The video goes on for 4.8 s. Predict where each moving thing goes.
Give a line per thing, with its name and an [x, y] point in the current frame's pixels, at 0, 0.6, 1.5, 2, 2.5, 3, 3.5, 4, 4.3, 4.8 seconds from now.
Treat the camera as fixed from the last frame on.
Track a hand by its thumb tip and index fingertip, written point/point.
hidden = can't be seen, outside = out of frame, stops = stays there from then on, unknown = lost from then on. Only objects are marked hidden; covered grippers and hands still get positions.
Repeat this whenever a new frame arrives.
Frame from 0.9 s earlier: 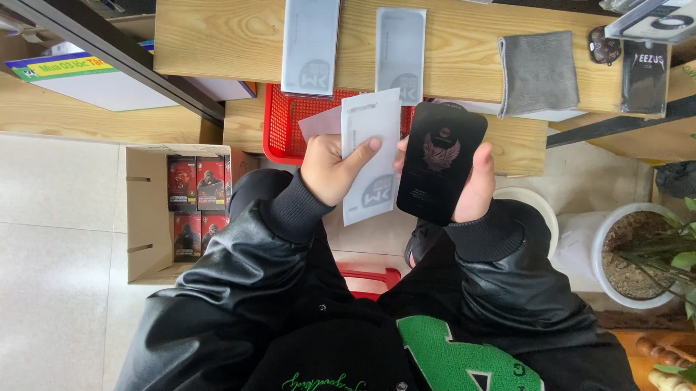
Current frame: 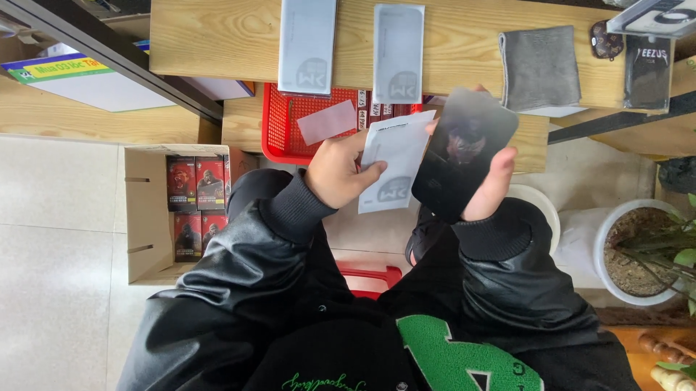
black glass screen protector: [464, 155] [486, 134] [463, 125] [459, 126] [436, 138] [404, 132] [391, 135] hidden hidden hidden
white translucent sleeve with logo: [393, 163] [378, 158] [372, 157] [375, 154] [379, 167] [371, 180] [372, 187] [382, 183] [380, 186] [366, 164]
left hand: [385, 159]/[381, 147] [375, 138]/[377, 133] [375, 149]/[382, 148] [377, 149]/[384, 149] [393, 162]/[394, 157] [381, 145]/[384, 145] [380, 139]/[385, 140] [398, 166]/[395, 152] [396, 166]/[392, 157] [355, 118]/[357, 125]
right hand: [511, 155]/[465, 94] [547, 126]/[478, 91] [518, 113]/[507, 87] [508, 110]/[512, 92] [467, 119]/[499, 99] [397, 155]/[422, 108] [393, 164]/[398, 137] [405, 155]/[410, 135] [404, 155]/[405, 143] [353, 208]/[351, 202]

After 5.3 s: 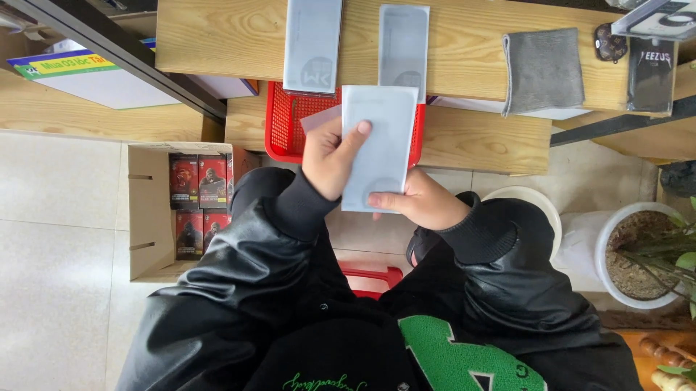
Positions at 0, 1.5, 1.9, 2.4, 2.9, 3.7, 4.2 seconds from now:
white translucent sleeve with logo: [376, 149] [378, 160] [396, 186] [374, 102] [312, 37] stops
left hand: [367, 122]/[370, 131] [373, 124]/[368, 140] [400, 162]/[395, 161] [372, 109]/[359, 94] [301, 39]/[278, 0] [330, 35]/[299, 17] [345, 52]/[305, 18]
right hand: [357, 196]/[359, 209] [361, 198]/[355, 188] [419, 142]/[415, 163] [454, 61]/[436, 82] [394, 78]/[433, 61] [398, 85]/[438, 64] [403, 87]/[424, 88]

